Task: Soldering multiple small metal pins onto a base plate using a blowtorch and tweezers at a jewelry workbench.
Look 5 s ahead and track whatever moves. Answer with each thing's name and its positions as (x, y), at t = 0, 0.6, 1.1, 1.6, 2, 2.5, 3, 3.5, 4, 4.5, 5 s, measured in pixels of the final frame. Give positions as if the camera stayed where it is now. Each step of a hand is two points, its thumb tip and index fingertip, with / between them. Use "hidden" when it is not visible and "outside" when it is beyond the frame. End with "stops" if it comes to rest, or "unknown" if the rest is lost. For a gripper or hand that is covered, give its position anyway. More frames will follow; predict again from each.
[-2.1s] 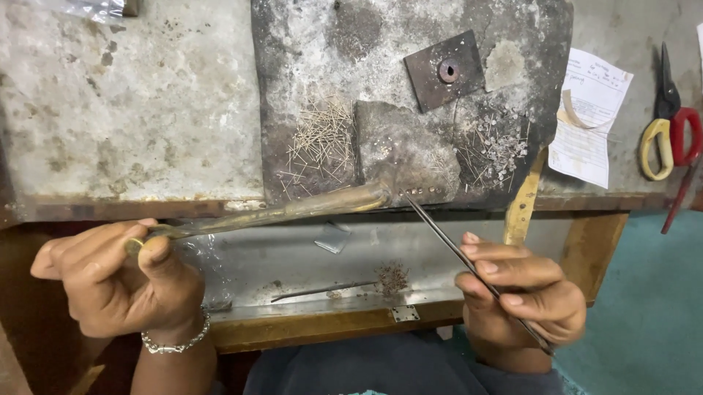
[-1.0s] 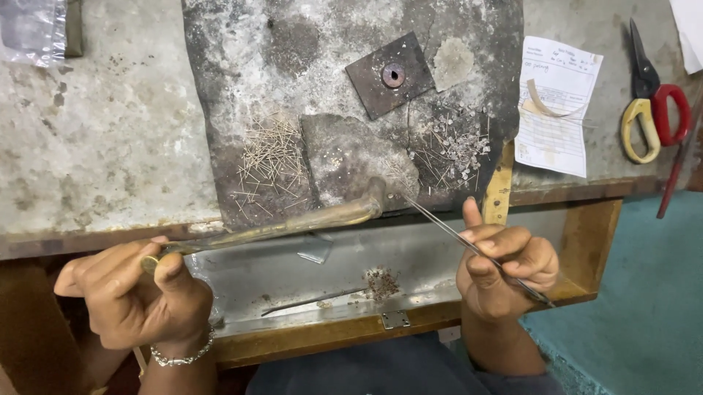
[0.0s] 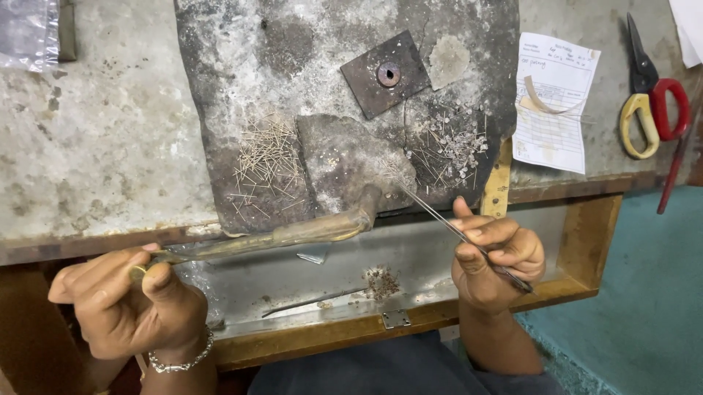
brass blowtorch: (258, 241) (278, 245) (280, 245) (279, 250) (279, 249) (279, 249) (279, 249) (279, 249) (260, 251) (238, 253) (233, 251)
left hand: (155, 267)/(143, 268) (179, 260)/(165, 257) (178, 261)/(164, 259) (173, 265)/(161, 261) (177, 263)/(162, 259) (176, 262)/(163, 258) (178, 263)/(165, 256) (177, 261)/(164, 258) (154, 274)/(141, 273) (138, 279)/(133, 265) (125, 277)/(116, 270)
right hand: (463, 253)/(491, 257) (465, 265)/(491, 267) (468, 266)/(494, 269) (465, 267)/(491, 268) (464, 266)/(490, 268) (464, 265)/(490, 268) (464, 266)/(490, 269) (463, 267)/(489, 270) (464, 268)/(491, 270) (464, 270)/(490, 268) (456, 272)/(490, 269)

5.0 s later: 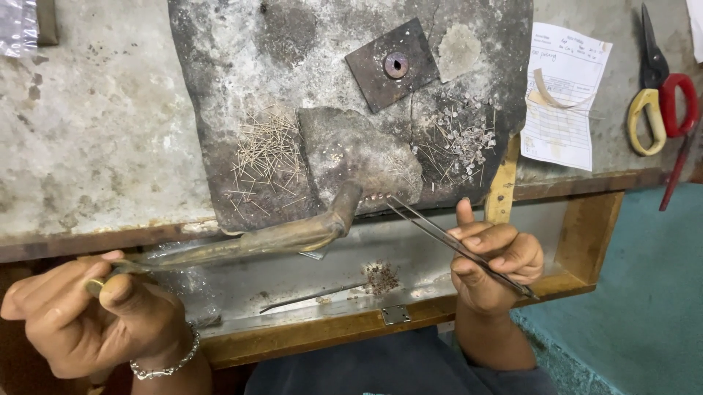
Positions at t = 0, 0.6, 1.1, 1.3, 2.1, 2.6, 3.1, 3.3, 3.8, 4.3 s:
brass blowtorch: (231, 249) (218, 253) (214, 249) (209, 251) (198, 237) (174, 233) (160, 230) (183, 227) (223, 244) (242, 245)
long metal tweezers: (462, 248) (505, 252) (490, 247) (501, 249) (411, 294) (377, 261) (392, 263) (463, 287) (485, 216) (460, 217)
left hand: (117, 278)/(108, 270) (100, 288)/(121, 287) (95, 282)/(107, 278) (93, 288)/(116, 291) (67, 287)/(70, 284) (39, 294)/(49, 289) (19, 301)/(32, 297) (51, 283)/(50, 289) (98, 286)/(90, 285) (121, 269)/(118, 266)
right hand: (460, 270)/(495, 266) (495, 265)/(535, 268) (476, 262)/(516, 263) (485, 257)/(519, 266) (389, 322)/(419, 310) (358, 277)/(371, 269) (352, 272)/(376, 259) (433, 286)/(474, 297) (493, 222)/(514, 226) (464, 227)/(487, 222)

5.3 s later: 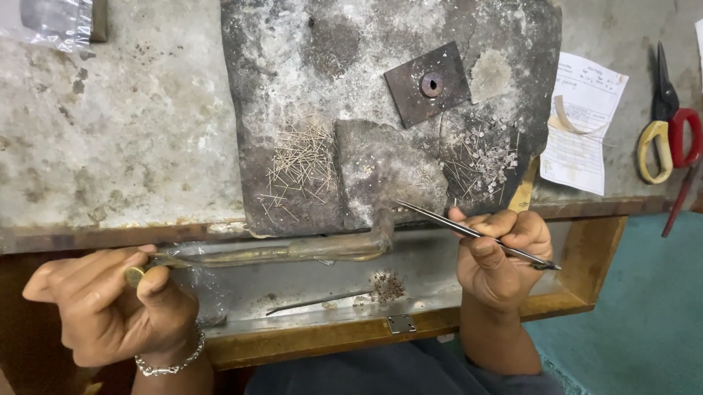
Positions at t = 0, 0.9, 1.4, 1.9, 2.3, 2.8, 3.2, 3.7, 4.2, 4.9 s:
brass blowtorch: (266, 253) (266, 258) (266, 259) (264, 258) (253, 257) (244, 246) (237, 239) (207, 234) (200, 232) (264, 240)
long metal tweezers: (478, 235) (476, 237) (476, 237) (475, 238) (475, 237) (482, 295) (471, 317) (406, 293) (398, 285) (494, 238)
left hand: (153, 267)/(150, 261) (147, 264)/(147, 260) (148, 271)/(147, 264) (151, 270)/(143, 266) (137, 276)/(125, 271) (131, 270)/(119, 265) (114, 268)/(104, 268) (66, 277)/(70, 277) (59, 277)/(63, 282) (150, 264)/(140, 261)
right hand: (484, 246)/(504, 238) (481, 247)/(503, 242) (481, 250)/(502, 243) (481, 250)/(503, 243) (481, 249)/(504, 244) (462, 304)/(496, 303) (445, 324)/(477, 316) (375, 297)/(407, 302) (370, 281)/(396, 292) (494, 245)/(522, 247)

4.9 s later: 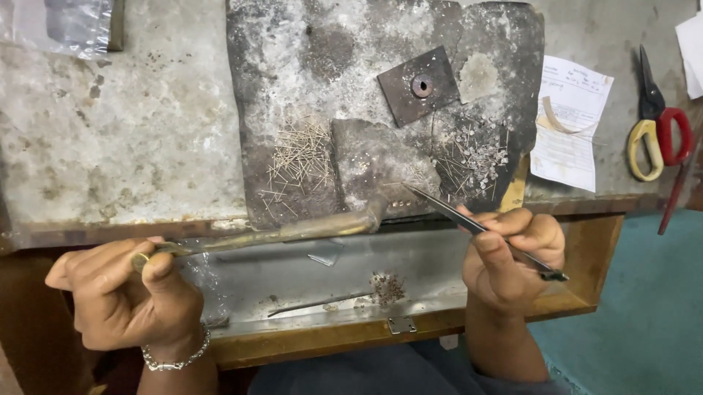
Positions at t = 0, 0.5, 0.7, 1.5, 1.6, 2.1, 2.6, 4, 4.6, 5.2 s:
brass blowtorch: (264, 236) (264, 220) (268, 218) (270, 243) (270, 242) (272, 247) (274, 251) (274, 252) (273, 253) (267, 251)
left hand: (156, 256)/(147, 255) (162, 238)/(151, 243) (172, 236)/(158, 237) (172, 255)/(157, 248) (169, 255)/(158, 248) (170, 257)/(160, 252) (170, 261)/(157, 257) (171, 259)/(160, 254) (170, 255)/(159, 255) (166, 262)/(146, 261)
right hand: (486, 239)/(512, 240) (479, 232)/(504, 232) (478, 233)/(501, 228) (484, 237)/(506, 233) stops

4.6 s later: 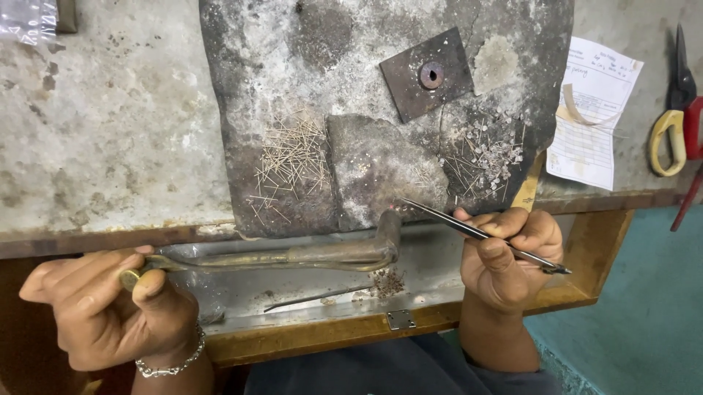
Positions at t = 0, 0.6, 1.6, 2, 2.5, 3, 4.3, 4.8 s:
brass blowtorch: (266, 259) (259, 257) (233, 250) (188, 233) (178, 236) (186, 233) (242, 228) (265, 235)
long metal tweezers: (487, 236) (487, 236) (488, 334) (409, 291) (381, 290) (401, 299) (475, 277) (500, 246)
left hand: (148, 271)/(138, 265) (144, 278)/(125, 272) (106, 289)/(100, 280) (40, 295)/(62, 288) (29, 300)/(44, 291) (36, 292)/(47, 294) (125, 265)/(112, 267) (151, 257)/(140, 257)
right hand: (492, 243)/(515, 242) (492, 245)/(515, 242) (458, 338)/(494, 336) (383, 294)/(426, 315) (353, 276)/(381, 298) (381, 294)/(417, 321) (453, 279)/(495, 299) (493, 251)/(523, 259)

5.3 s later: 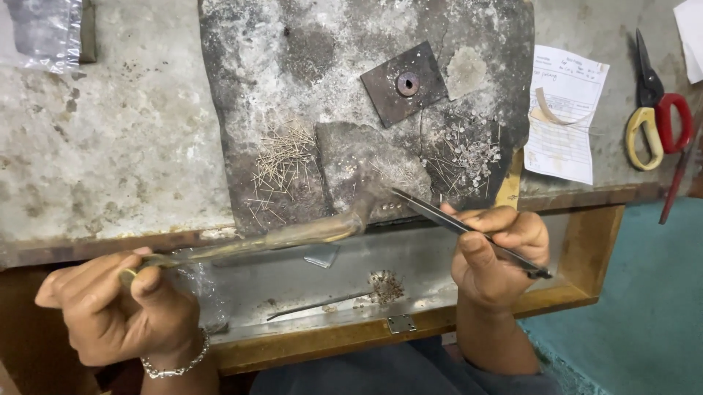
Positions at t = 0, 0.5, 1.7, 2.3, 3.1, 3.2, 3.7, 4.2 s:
brass blowtorch: (253, 245) (219, 241) (235, 227) (268, 242) (269, 247) stops
long metal tweezers: (471, 233) (416, 290) (439, 291) (481, 226) (478, 228) stops
left hand: (145, 270)/(136, 271) (102, 274)/(112, 275) (129, 264)/(121, 270) (163, 263)/(150, 264) (167, 266)/(155, 261) stops
right hand: (471, 240)/(496, 240) (396, 289)/(428, 301) (425, 301)/(462, 316) (481, 233)/(506, 232) stops

